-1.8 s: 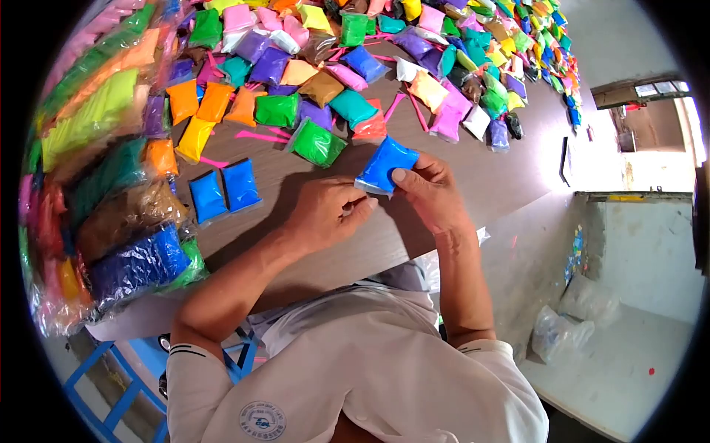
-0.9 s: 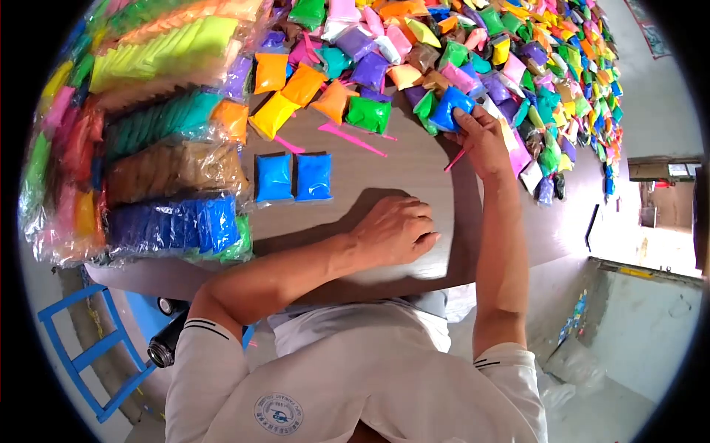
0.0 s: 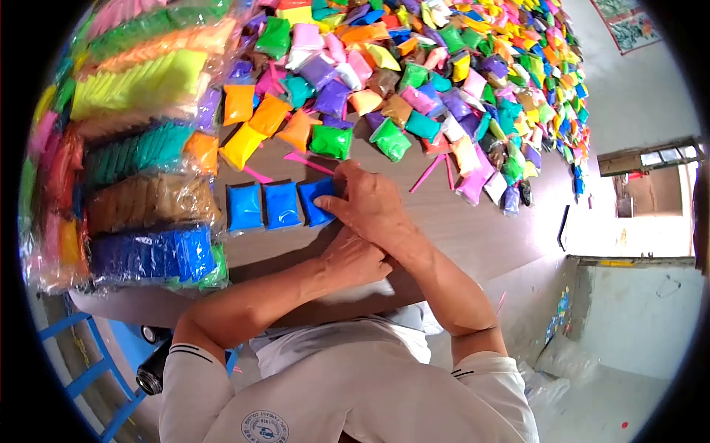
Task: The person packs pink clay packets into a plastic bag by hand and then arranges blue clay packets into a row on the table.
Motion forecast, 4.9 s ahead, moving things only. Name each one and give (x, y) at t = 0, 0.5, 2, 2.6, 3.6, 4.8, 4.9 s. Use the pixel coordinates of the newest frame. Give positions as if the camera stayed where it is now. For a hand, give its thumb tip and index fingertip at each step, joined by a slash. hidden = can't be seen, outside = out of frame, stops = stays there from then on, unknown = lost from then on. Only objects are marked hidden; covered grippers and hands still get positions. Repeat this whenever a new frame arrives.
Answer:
blue clay packet: hidden hidden (305, 117) (396, 236) (417, 233) (407, 238) (406, 234)
orange clay packet: (238, 103) (238, 103) (294, 79) stops
left hand: (389, 261)/(395, 239) (393, 258)/(395, 243) (397, 252)/(385, 252) (399, 253)/(395, 247) (408, 254)/(391, 249) (411, 261)/(398, 248) (414, 259)/(399, 248)
right hand: (323, 203)/(339, 180) (331, 183)/(343, 173) (323, 96)/(309, 106) (414, 238)/(405, 225) (412, 241)/(413, 223) (407, 233)/(397, 226) (412, 232)/(401, 225)

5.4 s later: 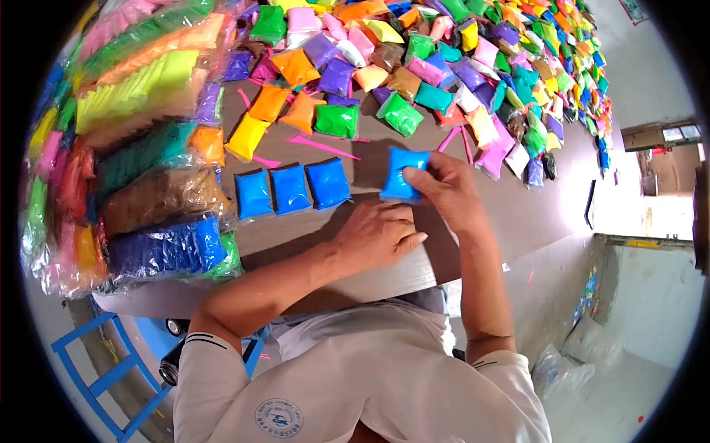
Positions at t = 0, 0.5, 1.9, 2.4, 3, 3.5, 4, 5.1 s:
blue clay packet: (405, 174) (364, 178) stops
blue clay packet: hidden hidden outside (452, 210) (427, 223) (441, 235) (429, 217) (398, 174)
right hand: (405, 174)/(406, 171) (364, 176)/(378, 150) outside (465, 211)/(452, 195) (450, 224)/(435, 219) (439, 239)/(440, 227) (435, 221)/(423, 217) (401, 177)/(411, 177)

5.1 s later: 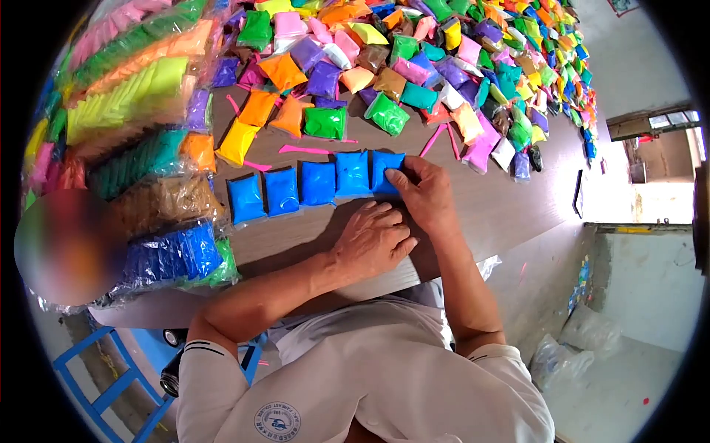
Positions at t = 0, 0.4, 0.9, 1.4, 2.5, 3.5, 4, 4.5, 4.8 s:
blue clay packet: hidden hidden hidden hidden (382, 14) (431, 189) (424, 211) stops
magenta-pink clay packet: (478, 154) (478, 154) (482, 143) (500, 108) hidden (502, 113) stops
right hand: (391, 175)/(400, 175) (412, 173)/(421, 163) (477, 156)/(515, 144) (498, 116)/(517, 102) (389, 12)/outside (456, 204)/(445, 189) (419, 232)/(431, 191) (421, 211)/(416, 210) (424, 208)/(419, 206)

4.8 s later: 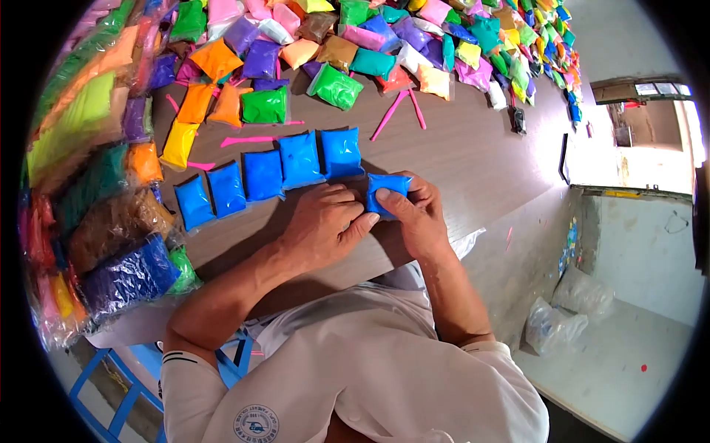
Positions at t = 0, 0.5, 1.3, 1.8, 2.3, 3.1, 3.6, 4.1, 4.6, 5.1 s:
blue clay packet: (387, 195) (387, 195) (396, 159) (370, 135) (401, 158) (482, 200) (491, 146) (369, 146) (373, 150) (352, 154)
pink plastic stick tool: (387, 115) (387, 115) (387, 115) (387, 115) (404, 115) (505, 169) (522, 148) stops
right hand: (382, 192)/(377, 189) (379, 188)/(375, 181) (392, 155)/(396, 158) (372, 137)/(376, 128) (400, 163)/(411, 153) (485, 199)/(494, 185) (492, 142)/(485, 139) (371, 141)/(387, 122) (375, 142)/(386, 130) (313, 207)/(311, 186)

